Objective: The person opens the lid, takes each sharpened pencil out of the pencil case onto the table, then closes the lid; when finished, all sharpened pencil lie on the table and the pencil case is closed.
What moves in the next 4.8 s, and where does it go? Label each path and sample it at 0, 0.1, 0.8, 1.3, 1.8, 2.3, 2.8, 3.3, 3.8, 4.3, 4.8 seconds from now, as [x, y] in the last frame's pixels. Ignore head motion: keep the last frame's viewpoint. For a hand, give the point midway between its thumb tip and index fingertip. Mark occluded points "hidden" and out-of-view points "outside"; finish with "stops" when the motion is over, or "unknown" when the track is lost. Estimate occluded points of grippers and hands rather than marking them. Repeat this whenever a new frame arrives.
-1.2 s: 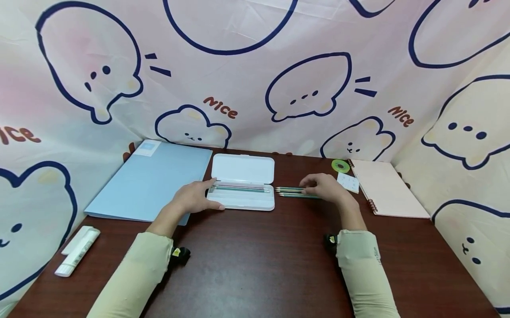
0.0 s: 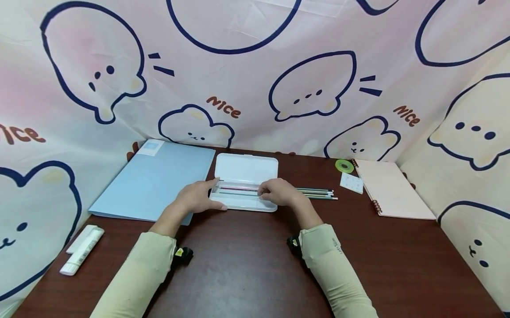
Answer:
teal striped pencil: [243, 194] [244, 195] [271, 187] [303, 190] [308, 199] stops
right hand: [254, 196] [255, 195] [281, 189] [311, 193] [322, 199] [320, 199] [320, 200] [318, 193] [265, 187] [254, 197] [257, 194]

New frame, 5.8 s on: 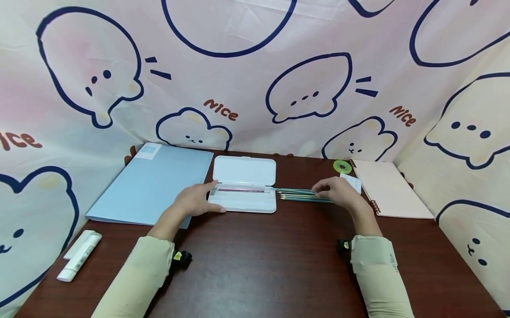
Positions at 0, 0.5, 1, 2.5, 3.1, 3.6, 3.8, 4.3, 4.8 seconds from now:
teal striped pencil: [300, 190] [309, 200] stops
red striped pencil: [242, 191] [242, 191] [242, 191] [242, 191] [242, 191] [242, 195] [242, 198] [249, 192] [287, 187]
right hand: [310, 194] [323, 201] [321, 202] [299, 193] [256, 193] [253, 199] [253, 200] [258, 191] [295, 190]

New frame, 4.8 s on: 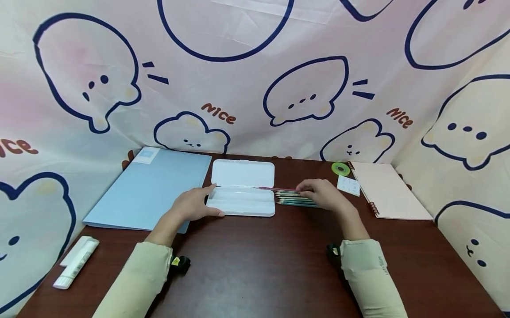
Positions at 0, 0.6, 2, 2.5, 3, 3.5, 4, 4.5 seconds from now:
white plastic pencil case: [242, 188] [242, 188] [242, 188] [242, 188] [242, 188] [242, 188] [242, 189] [240, 198]
red striped pencil: [285, 190] [308, 205] stops
right hand: [293, 193] [321, 203] [318, 207] [317, 207] [302, 192] [270, 179] [270, 167] [259, 188]

